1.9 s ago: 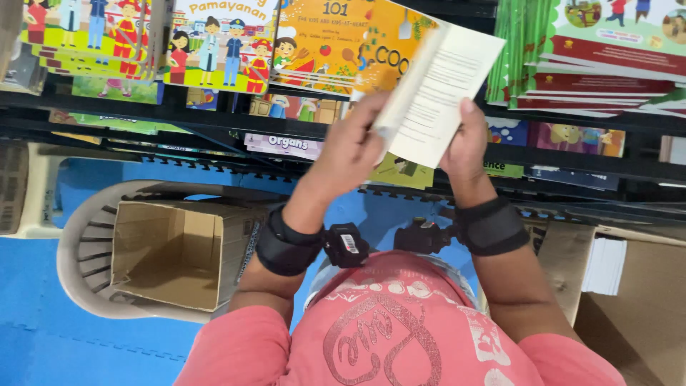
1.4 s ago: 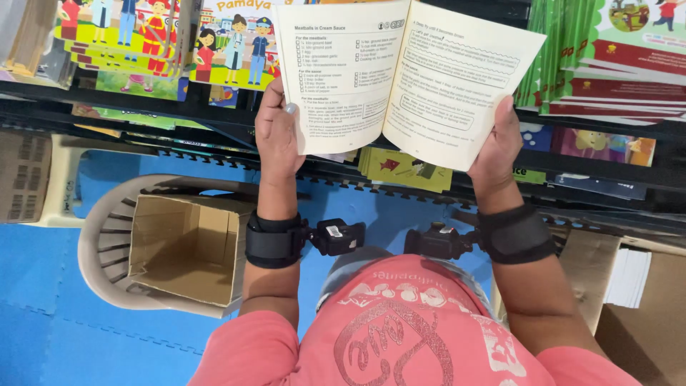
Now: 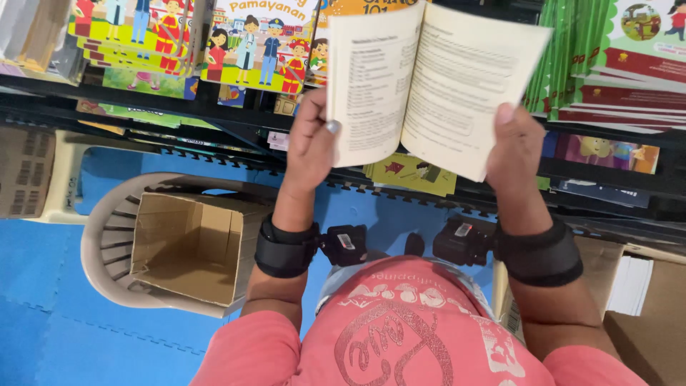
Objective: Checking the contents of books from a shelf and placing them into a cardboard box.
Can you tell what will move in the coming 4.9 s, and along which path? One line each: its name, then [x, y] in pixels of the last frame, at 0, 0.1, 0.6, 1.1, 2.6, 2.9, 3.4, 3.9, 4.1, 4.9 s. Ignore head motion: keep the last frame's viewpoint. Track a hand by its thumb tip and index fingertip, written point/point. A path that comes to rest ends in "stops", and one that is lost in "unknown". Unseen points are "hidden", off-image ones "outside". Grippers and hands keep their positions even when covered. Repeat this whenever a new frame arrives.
orange Cooking 101 book: [420, 88] [423, 97] [422, 102] [419, 97] [454, 91] [399, 91] [416, 97] [428, 98] [428, 133] [582, 164]
left hand: [333, 125]/[340, 94] [351, 132]/[361, 105] [421, 165]/[416, 112] [420, 156]/[413, 108] [358, 114]/[354, 82] [356, 113]/[353, 83] [360, 111]/[360, 87] [370, 111]/[370, 87] [380, 121]/[369, 115] [504, 192]/[508, 177]
right hand: [512, 107]/[481, 85] [480, 114]/[464, 94] [423, 143]/[428, 92] [423, 142]/[432, 94] [571, 113]/[548, 106] [460, 116]/[460, 88] [456, 126]/[478, 85] [470, 129]/[494, 97] [483, 148]/[486, 150] [610, 197]/[669, 177]

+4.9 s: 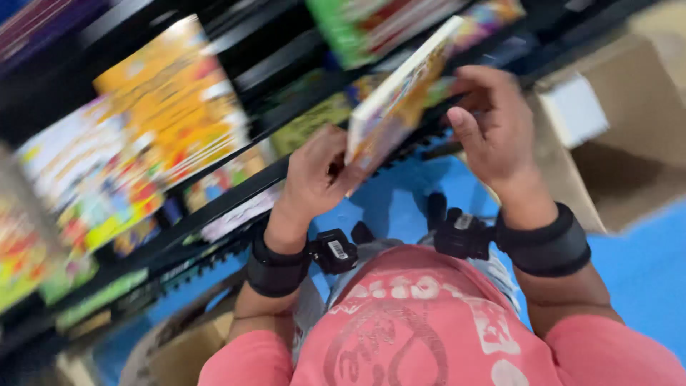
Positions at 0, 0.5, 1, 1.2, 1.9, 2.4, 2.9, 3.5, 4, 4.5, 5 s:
orange Cooking 101 book: [399, 102] [619, 83] [534, 129] [514, 142] [519, 148] [519, 139] hidden hidden hidden hidden hidden
orange Cooking 101 book: [175, 99] [175, 99] [175, 99] [175, 99] [175, 99] [175, 99] [175, 99] [151, 75] [278, 69] [279, 64] [269, 68]
left hand: [361, 166]/[351, 153] [598, 160]/[607, 132] [525, 132]/[531, 127] [503, 160]/[509, 153] [498, 153]/[512, 139] [511, 141]/[519, 131] [560, 80]/[538, 76] [204, 118]/[161, 84] [316, 136]/[295, 103] [330, 133]/[305, 99] [323, 141]/[301, 111]
right hand: [444, 112]/[473, 65] [655, 92]/[643, 95] [545, 145]/[545, 133] [520, 164]/[523, 159] [515, 171]/[516, 175] [517, 182]/[516, 184] [565, 97]/[563, 107] [348, 76]/[326, 68] [330, 32]/[290, 54] [332, 28]/[288, 45] [323, 31]/[278, 49]

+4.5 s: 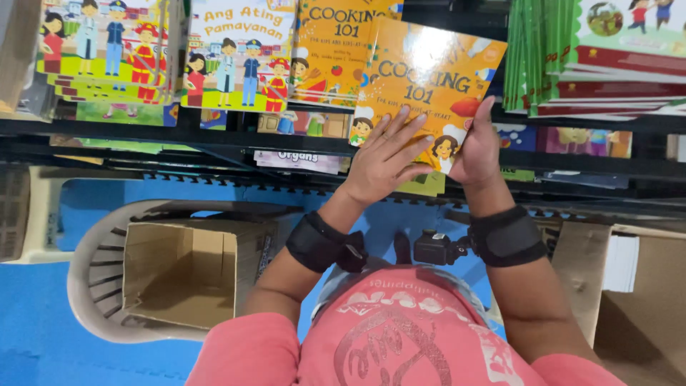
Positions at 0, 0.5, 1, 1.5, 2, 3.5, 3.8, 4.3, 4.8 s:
orange Cooking 101 book: [427, 96] [420, 96] [423, 94] [388, 88] [388, 88] [434, 108] [435, 110] [443, 117] [437, 120]
left hand: [427, 174]/[429, 137] [420, 178]/[422, 146] [417, 174]/[418, 148] [296, 144]/[296, 135] [292, 138]/[297, 135] [443, 178]/[419, 151] [435, 177]/[417, 152] [394, 155]/[394, 145] [305, 131]/[307, 132]
right hand: [493, 97]/[439, 83] [486, 96]/[430, 82] [489, 95]/[428, 81] [492, 101]/[443, 78] [496, 103]/[450, 78] [454, 154]/[432, 123] [446, 159]/[432, 122] [473, 133]/[450, 123] [559, 120]/[518, 96]

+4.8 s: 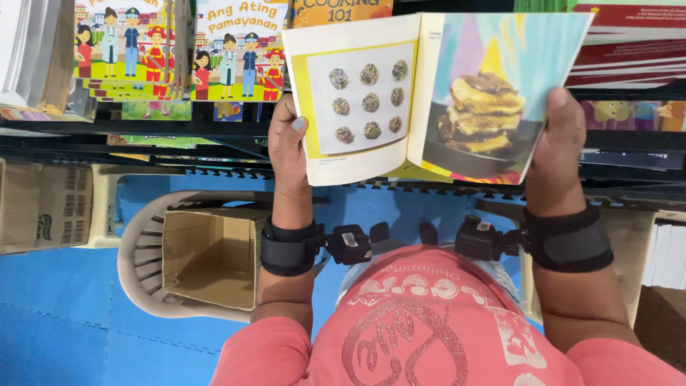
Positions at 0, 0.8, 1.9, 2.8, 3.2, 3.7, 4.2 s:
orange Cooking 101 book: [427, 99] [439, 99] [426, 120] [419, 108] [424, 107] [448, 89] [459, 97]
left hand: [300, 120]/[303, 121] [321, 123]/[321, 124] [441, 181]/[413, 106] [425, 175]/[409, 99] [425, 167]/[411, 96] [333, 112]/[337, 71] [341, 121]/[339, 76]
right hand: [564, 89]/[522, 67] [578, 99]/[536, 84] [439, 147]/[442, 114] [433, 146]/[434, 91] [434, 147]/[437, 91] [580, 95]/[557, 90] [601, 104]/[580, 83]

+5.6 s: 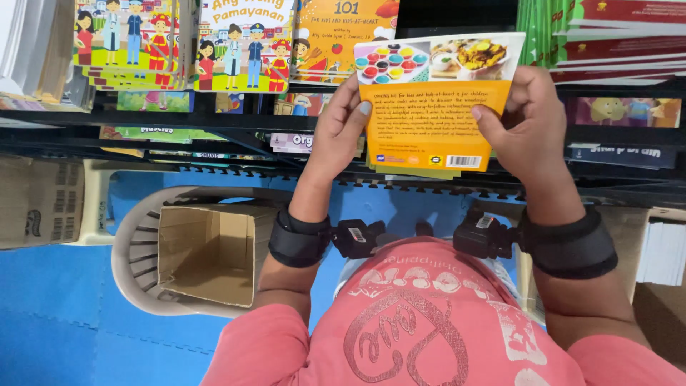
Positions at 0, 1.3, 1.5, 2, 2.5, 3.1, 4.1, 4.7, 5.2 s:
orange Cooking 101 book: [433, 103] [487, 135] [558, 176] outside [575, 222] [556, 228] [584, 214] hidden hidden
orange Cooking 101 book: [343, 30] [343, 30] [343, 30] [343, 30] [343, 30] [343, 30] [343, 30] [343, 30] [368, 25]
left hand: [368, 104]/[369, 69] [444, 158]/[456, 131] [501, 184]/[531, 166] [656, 199]/[682, 190] [577, 197]/[577, 195] [551, 209]/[551, 203] [566, 216]/[566, 208] [442, 57]/[452, 38] [372, 87]/[374, 52]
right hand: [476, 108]/[500, 81] [513, 161]/[530, 142] [635, 184]/[684, 140] outside [571, 248]/[578, 240] [560, 246]/[557, 237] [591, 232]/[587, 226] [616, 99]/[606, 102] [453, 36]/[440, 23]

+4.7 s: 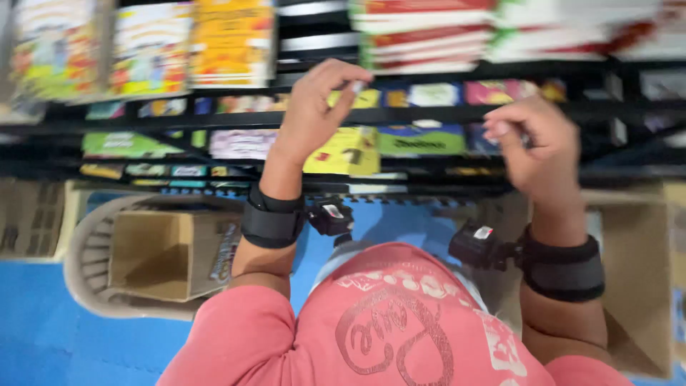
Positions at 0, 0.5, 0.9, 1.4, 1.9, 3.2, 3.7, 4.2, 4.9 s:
orange Cooking 101 book: [232, 32] [306, 69] [341, 69] [340, 70] [312, 72] [343, 71] [339, 71] [338, 76] [311, 84]
left hand: [361, 93]/[366, 78] [322, 120]/[319, 91] [375, 138]/[360, 102] [385, 130]/[361, 93] [242, 124]/[247, 120] [342, 132]/[341, 97] [378, 120]/[355, 93] [357, 120]/[343, 101] [241, 121]/[243, 109]
right hand: [497, 118]/[491, 121] [380, 75]/[371, 65] [405, 61]/[363, 59] [402, 61]/[356, 59] [412, 67]/[370, 64] [414, 80]/[376, 68] [394, 82]/[367, 65] [384, 89]/[366, 71] [403, 75]/[375, 64]

